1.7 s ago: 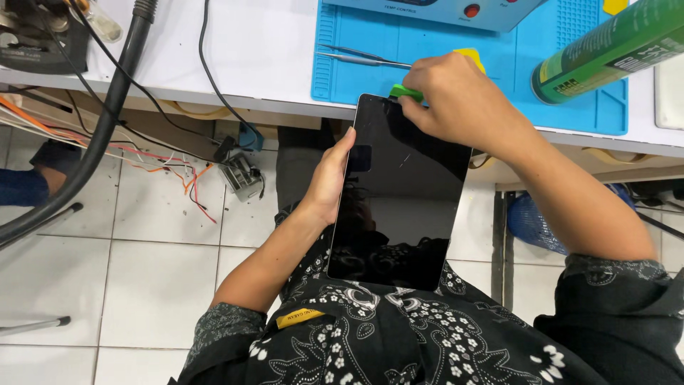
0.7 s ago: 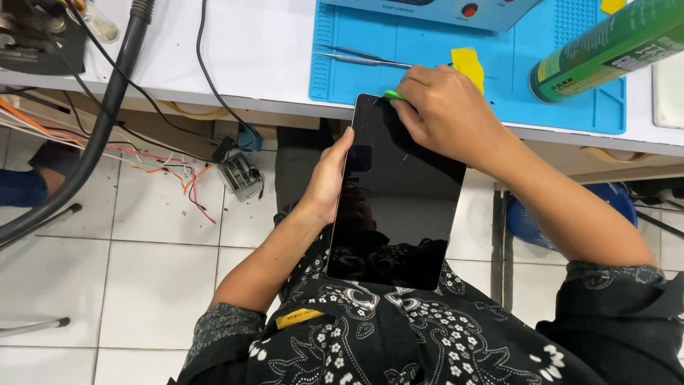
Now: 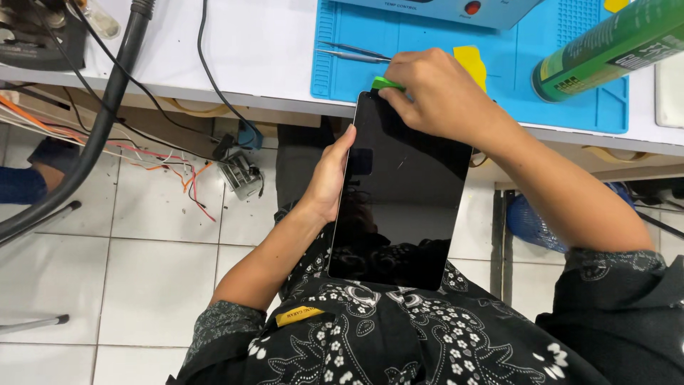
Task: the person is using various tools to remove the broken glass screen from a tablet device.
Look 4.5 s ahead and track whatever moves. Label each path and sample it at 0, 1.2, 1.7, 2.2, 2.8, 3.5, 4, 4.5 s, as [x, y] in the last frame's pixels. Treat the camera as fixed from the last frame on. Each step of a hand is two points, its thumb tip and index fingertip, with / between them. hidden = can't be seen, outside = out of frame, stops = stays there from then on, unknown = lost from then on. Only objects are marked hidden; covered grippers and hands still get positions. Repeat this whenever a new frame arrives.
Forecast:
green spray can: [611, 49] [611, 49] [611, 49] [610, 37] [511, 113] [509, 114] [631, 56] [604, 59]
right hand: [384, 92]/[406, 95] [369, 90]/[388, 86] unknown

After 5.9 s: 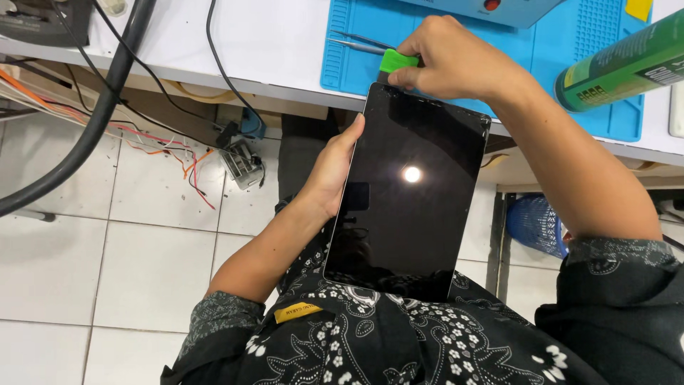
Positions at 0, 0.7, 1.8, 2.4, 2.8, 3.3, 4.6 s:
right hand: [389, 81]/[417, 84] [388, 82]/[432, 76] [387, 83]/[425, 87] [390, 84]/[429, 85] [385, 75]/[423, 71] [384, 78]/[398, 83] [387, 79]/[414, 85]

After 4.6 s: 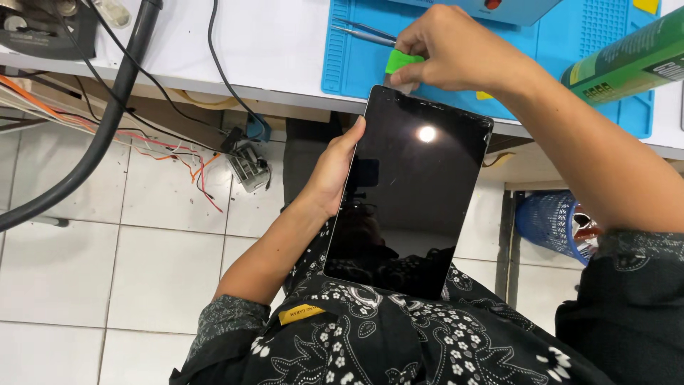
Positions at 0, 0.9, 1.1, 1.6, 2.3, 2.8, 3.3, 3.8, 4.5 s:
right hand: [388, 80]/[414, 85] [386, 82]/[410, 83] [388, 84]/[426, 77] [390, 80]/[412, 76] [386, 80]/[408, 83] [388, 82]/[430, 77] [387, 82]/[435, 71] [389, 84]/[441, 63] [392, 85]/[441, 66]

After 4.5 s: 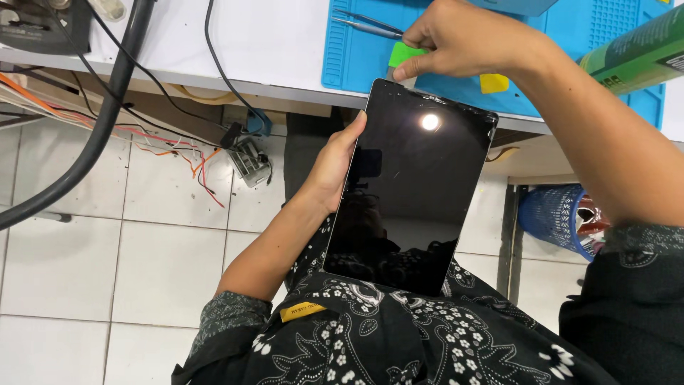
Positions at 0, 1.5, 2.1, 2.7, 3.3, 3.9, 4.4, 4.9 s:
right hand: [394, 79]/[444, 59] [385, 75]/[418, 74] [387, 75]/[423, 70] [396, 77]/[443, 59] [397, 80]/[446, 60] [393, 79]/[440, 65] [388, 81]/[411, 80] [391, 87]/[407, 83]

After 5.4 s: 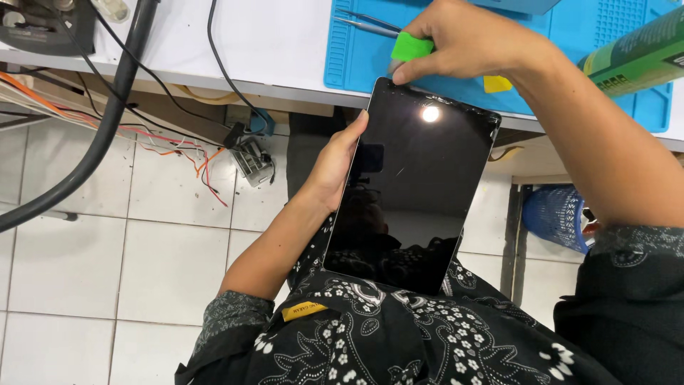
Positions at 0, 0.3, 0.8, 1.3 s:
green-handled pry blade: [410, 50] [480, 21] [495, 47] hidden
metal tweezers: [376, 26] [376, 26] [380, 26] [440, 63]
right hand: [396, 82]/[417, 77] [465, 48]/[477, 31] [392, 32]/[407, 24] [447, 64]/[442, 56]

